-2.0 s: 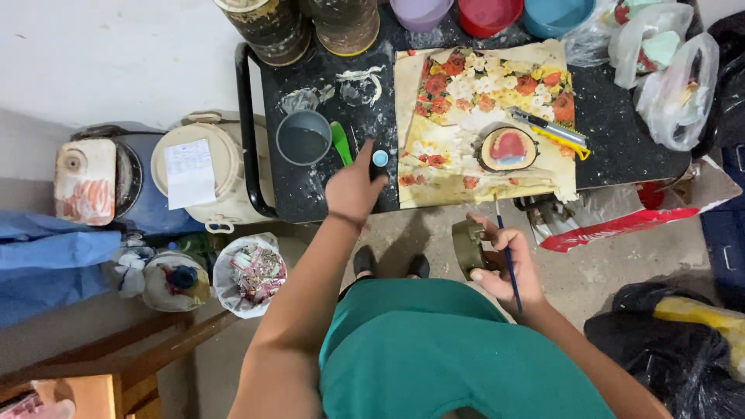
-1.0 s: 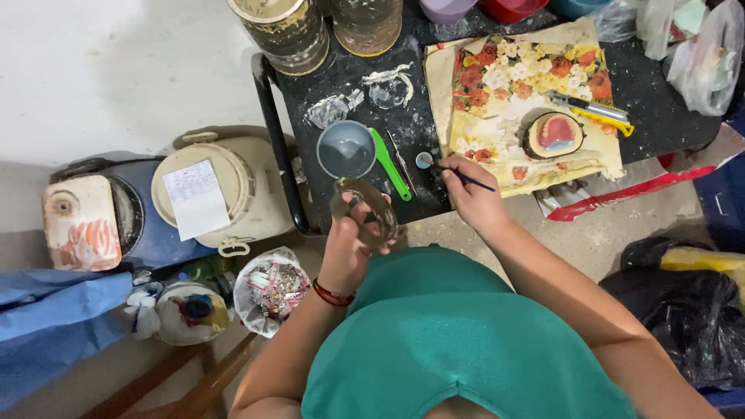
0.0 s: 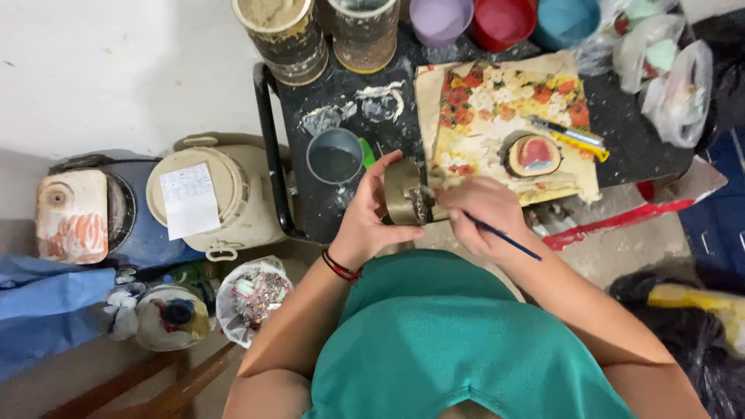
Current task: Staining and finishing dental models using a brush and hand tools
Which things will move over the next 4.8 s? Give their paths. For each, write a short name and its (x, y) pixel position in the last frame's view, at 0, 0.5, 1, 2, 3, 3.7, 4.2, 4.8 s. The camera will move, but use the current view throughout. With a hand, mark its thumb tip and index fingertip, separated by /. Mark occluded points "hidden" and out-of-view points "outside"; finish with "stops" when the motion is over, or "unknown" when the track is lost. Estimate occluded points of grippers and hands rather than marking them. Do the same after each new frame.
brass flask ring: (406, 192) (459, 199) (477, 209) (478, 206) (383, 198) (418, 191) (436, 201) (435, 197)
blue-handled paintbrush: (487, 227) (557, 238) (575, 246) (511, 207) (446, 169) (516, 200) (522, 226) (537, 226)
left hand: (424, 238)/(395, 154) (479, 243)/(449, 157) (501, 245)/(474, 168) (471, 215)/(497, 200) (396, 230)/(360, 169) (415, 218)/(409, 171) (434, 224)/(429, 173) (438, 237)/(420, 165)
right hand: (449, 209)/(438, 209) (511, 223)/(510, 234) (524, 227)/(519, 238) (491, 237)/(485, 197) (428, 171)/(426, 167) (472, 192)/(467, 201) (478, 218)/(473, 224) (497, 217)/(486, 222)

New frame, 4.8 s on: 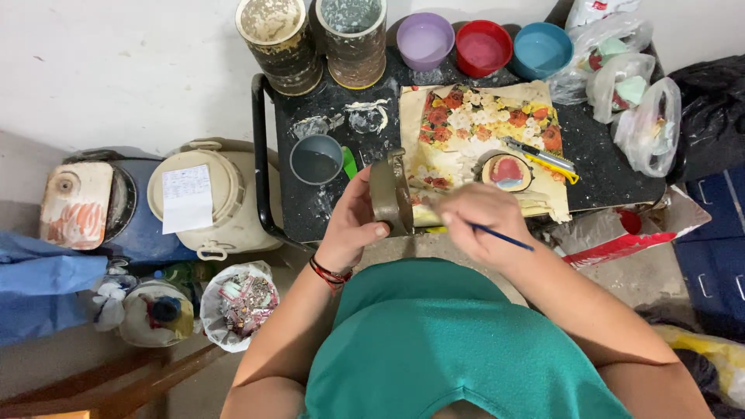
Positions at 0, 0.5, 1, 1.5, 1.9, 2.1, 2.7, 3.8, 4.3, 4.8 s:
brass flask ring: (391, 196) (392, 199) (395, 205) (395, 204) (394, 203) (391, 200) (394, 207) (356, 200) (382, 198) (384, 197)
blue-handled paintbrush: (480, 227) (477, 242) (469, 246) (486, 234) (489, 223) (504, 213) (434, 197) (454, 163) (451, 208) (468, 214)
left hand: (389, 231)/(382, 167) (399, 243)/(381, 159) (405, 250)/(387, 166) (404, 241)/(388, 171) (402, 234)/(385, 176) (399, 233)/(379, 178) (391, 234)/(395, 191) (336, 192)/(354, 170) (367, 188)/(382, 177) (367, 198)/(375, 186)
right hand: (442, 216)/(435, 222) (438, 224)/(432, 229) (435, 230)/(430, 232) (452, 218)/(443, 220) (463, 205)/(450, 207) (475, 194)/(450, 193) (390, 256)/(409, 185) (443, 156)/(427, 159) (420, 199)/(414, 207) (433, 207)/(430, 216)

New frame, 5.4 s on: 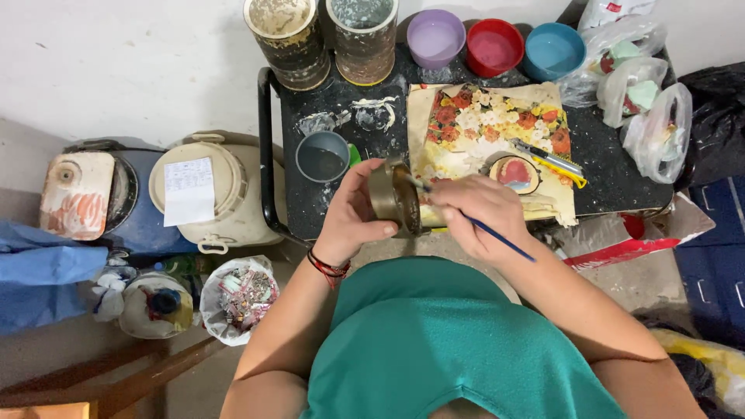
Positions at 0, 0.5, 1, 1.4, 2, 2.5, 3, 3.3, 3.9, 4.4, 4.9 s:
brass flask ring: (395, 197) (401, 200) (417, 194) (467, 171) (535, 172) (528, 173) (530, 173) (543, 164) (574, 142) (612, 103) (632, 115)
blue-handled paintbrush: (473, 220) (473, 220) (511, 224) (565, 249) (615, 251) (570, 161) (510, 127) (415, 131) (646, 302) (706, 418) outside
yellow utility knife: (551, 163) (551, 163) (551, 163) (551, 163) (551, 163) (538, 154) (475, 124) (395, 136) (405, 141) (405, 141) hidden
flask base with denture model: (513, 175) (513, 175) (513, 175) (513, 175) (513, 175) (514, 177) (524, 179) (536, 170) (567, 147) (607, 105) (627, 115)
left hand: (400, 229)/(383, 163) (408, 241)/(385, 167) (421, 230)/(395, 179) (463, 207)/(455, 151) (516, 197)/(529, 156) (508, 199)/(519, 158) (515, 203)/(514, 165) (511, 195)/(511, 175) (550, 171)/(571, 126) (584, 134)/(603, 96) (597, 140)/(633, 84)
right hand: (443, 208)/(432, 204) (448, 209)/(437, 204) (482, 209)/(467, 206) (548, 226)/(533, 217) (607, 231)/(590, 229) (551, 169)/(557, 161) (502, 131)/(505, 129) (413, 137)/(414, 132) (621, 285)/(632, 297) (675, 397)/(682, 409) outside

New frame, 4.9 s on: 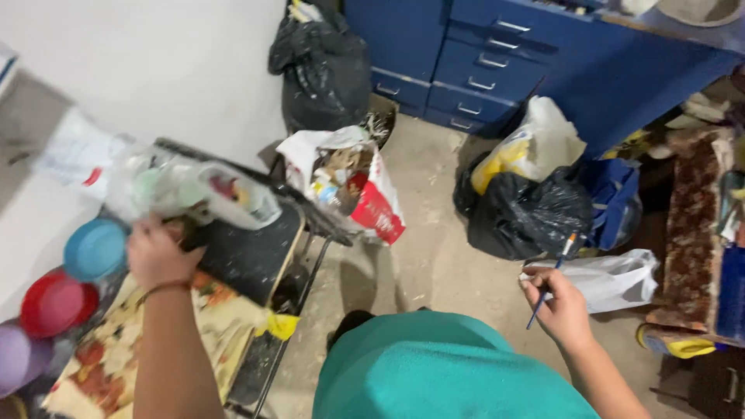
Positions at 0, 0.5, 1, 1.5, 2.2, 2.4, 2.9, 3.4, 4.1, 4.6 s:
blue-handled paintbrush: (551, 280) (527, 175) (523, 47) outside outside outside outside outside outside outside
left hand: (203, 249)/(155, 214) (360, 205)/(360, 180) (351, 143)/(347, 129) (394, 71)/(387, 70) outside outside outside outside outside outside
right hand: (524, 285)/(535, 290) (514, 173)/(505, 166) (510, 52)/(506, 48) outside outside outside outside outside outside outside

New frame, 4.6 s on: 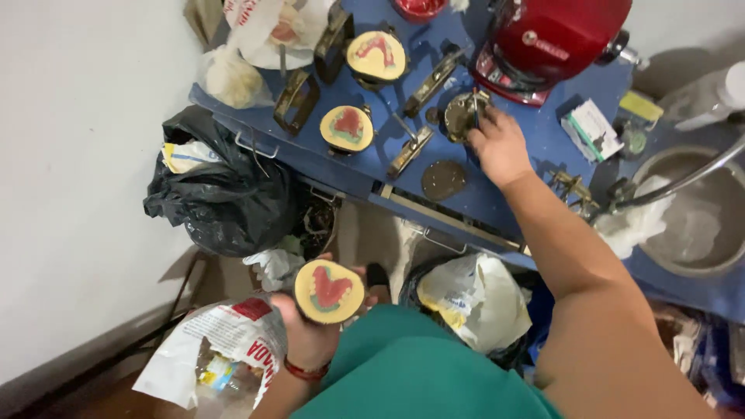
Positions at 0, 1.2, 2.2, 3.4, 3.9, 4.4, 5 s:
blue-handled paintbrush: (476, 122) outside outside outside stops
flask base with denture model: (329, 291) outside outside outside outside outside outside
brass flask ring: (463, 116) outside outside outside stops
left hand: (271, 298)/(335, 259) outside outside outside outside outside outside
right hand: (469, 134)/(472, 132) outside outside outside outside outside outside

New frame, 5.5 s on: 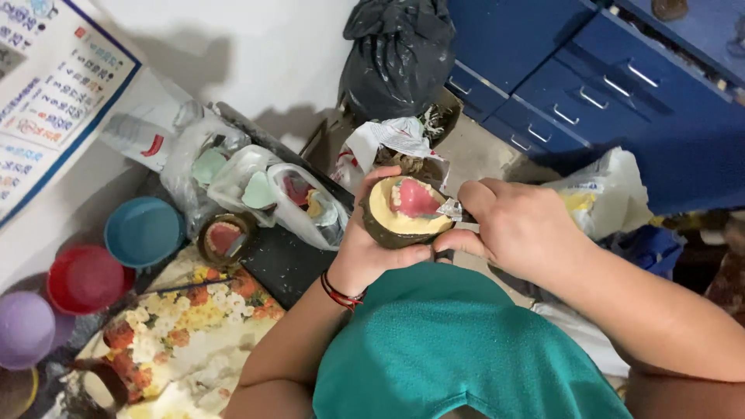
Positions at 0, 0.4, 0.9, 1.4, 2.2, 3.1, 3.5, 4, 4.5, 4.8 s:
yellow utility knife: (462, 212) (489, 186) (501, 183) (512, 175) (534, 158) (537, 162) (516, 161) (505, 164) (514, 170) (511, 180)
flask base with denture model: (409, 208) (446, 187) (467, 180) (471, 167) (471, 169) (476, 169) (485, 171) (475, 174) (479, 167) (487, 169)
left hand: (430, 255)/(398, 172) (477, 226)/(428, 161) (505, 209)/(448, 154) (499, 200)/(439, 135) (498, 209)/(434, 135) (512, 207)/(445, 137) (528, 203)/(458, 137) (522, 201)/(462, 144) (501, 179)/(447, 144) (516, 193)/(461, 152)
right hand: (439, 244)/(475, 208) (479, 210)/(513, 186) (502, 197)/(523, 184) (511, 164)/(515, 131) (519, 191)/(533, 148) (518, 201)/(548, 152) (500, 207)/(530, 154) (497, 203)/(522, 156) (504, 209)/(521, 169) (495, 209)/(520, 176)

